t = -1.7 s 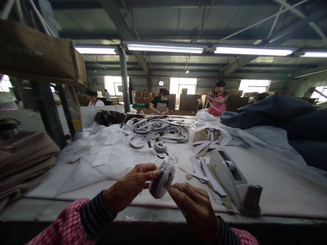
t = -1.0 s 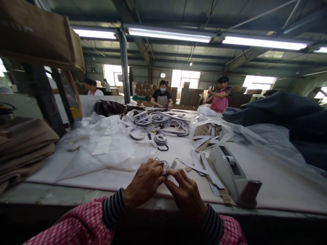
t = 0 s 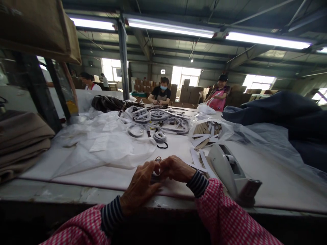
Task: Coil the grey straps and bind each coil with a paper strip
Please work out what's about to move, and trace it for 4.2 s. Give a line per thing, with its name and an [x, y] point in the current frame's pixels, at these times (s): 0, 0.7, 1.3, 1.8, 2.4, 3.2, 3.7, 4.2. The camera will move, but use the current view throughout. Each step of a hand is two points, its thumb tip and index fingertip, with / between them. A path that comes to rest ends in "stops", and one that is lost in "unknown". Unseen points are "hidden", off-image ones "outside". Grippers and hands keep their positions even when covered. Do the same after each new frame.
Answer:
grey strap in clear wrap: [156, 174] [153, 174] [144, 182] [154, 172] [162, 175] [152, 164] [149, 164] [151, 170]
white paper strip: hidden hidden [150, 175] [160, 173] [167, 176] [157, 165] [154, 163] [156, 169]
left hand: [159, 182]/[160, 173] [159, 180]/[159, 178] [150, 174]/[150, 177] [161, 176]/[158, 175] [169, 179]/[166, 178] [159, 169]/[155, 166] [153, 170]/[150, 171] [158, 175]/[153, 177]
right hand: [163, 176]/[162, 177] [162, 173]/[157, 177] [162, 183]/[149, 169] [227, 166]/[221, 158] [256, 174]/[255, 181] [268, 190]/[267, 195] unknown

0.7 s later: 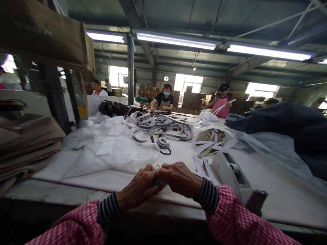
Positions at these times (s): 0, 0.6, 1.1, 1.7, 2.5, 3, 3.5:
grey strap in clear wrap: [158, 180] [149, 187] [159, 178] [166, 181] [157, 170] [155, 169] [157, 175]
white paper strip: hidden [155, 181] [165, 179] [172, 183] [162, 171] [160, 169] [162, 175]
left hand: [164, 186]/[163, 185] [155, 180]/[155, 183] [166, 182]/[162, 181] [174, 186]/[170, 185] [165, 175]/[160, 172] [159, 176]/[156, 176] [164, 181]/[159, 182]
right hand: [166, 179]/[161, 183] [167, 190]/[154, 174] [232, 175]/[225, 166] [261, 185]/[260, 192] [274, 202]/[274, 207] unknown

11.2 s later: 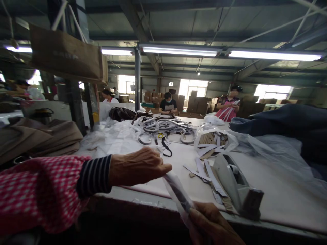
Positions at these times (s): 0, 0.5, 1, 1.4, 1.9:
grey strap in clear wrap: [179, 194] [165, 189] [157, 195] [164, 197] [161, 172]
left hand: [158, 166]/[159, 173] [145, 170]/[135, 168] [152, 176]/[146, 191] [154, 209]/[155, 229] [147, 166]/[154, 177]

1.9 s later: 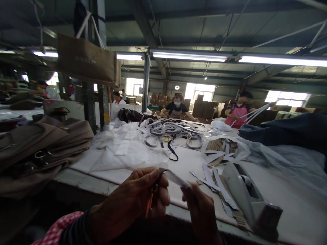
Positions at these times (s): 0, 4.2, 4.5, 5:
grey strap in clear wrap: [171, 177] [153, 165] [163, 175] [162, 202]
left hand: [160, 170]/[167, 182] [153, 141]/[162, 148] [171, 183]/[166, 186] [163, 233]/[154, 211]

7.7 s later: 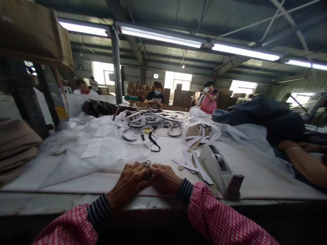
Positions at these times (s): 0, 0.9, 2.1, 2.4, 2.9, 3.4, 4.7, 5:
grey strap in clear wrap: [148, 173] [132, 172] [143, 169] [145, 172] [155, 178] [152, 175] stops
white paper strip: hidden [178, 157] [160, 176] [156, 175] hidden hidden hidden hidden
left hand: [149, 181]/[151, 176] [135, 162]/[135, 170] [146, 161]/[146, 167] [150, 164]/[148, 170] [154, 186]/[156, 184] [152, 183]/[155, 169] [157, 186]/[157, 181] [156, 186]/[156, 184]
right hand: [149, 179]/[147, 174] [178, 163]/[180, 159] [164, 169]/[160, 161] [165, 184]/[156, 182] [159, 181]/[158, 186] [156, 178]/[154, 178] [157, 176]/[153, 181] [158, 176]/[155, 183]

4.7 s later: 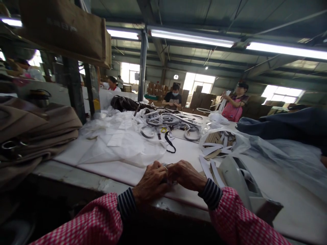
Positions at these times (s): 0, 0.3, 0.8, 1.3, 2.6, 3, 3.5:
grey strap in clear wrap: [167, 174] [167, 174] [167, 177] [164, 169] [160, 177] [160, 176] [158, 172]
white paper strip: hidden hidden hidden [165, 168] [163, 179] [163, 178] [161, 174]
left hand: [171, 187]/[172, 183] [170, 187]/[171, 185] [171, 183]/[169, 182] [166, 171]/[164, 174] [165, 181]/[161, 183] [164, 180]/[160, 182] [160, 177]/[158, 176]
right hand: [173, 178]/[168, 182] [174, 178]/[170, 184] [170, 183]/[168, 183] [178, 185]/[165, 164] [274, 195]/[270, 200] [275, 197]/[274, 200] [280, 209]/[276, 213]

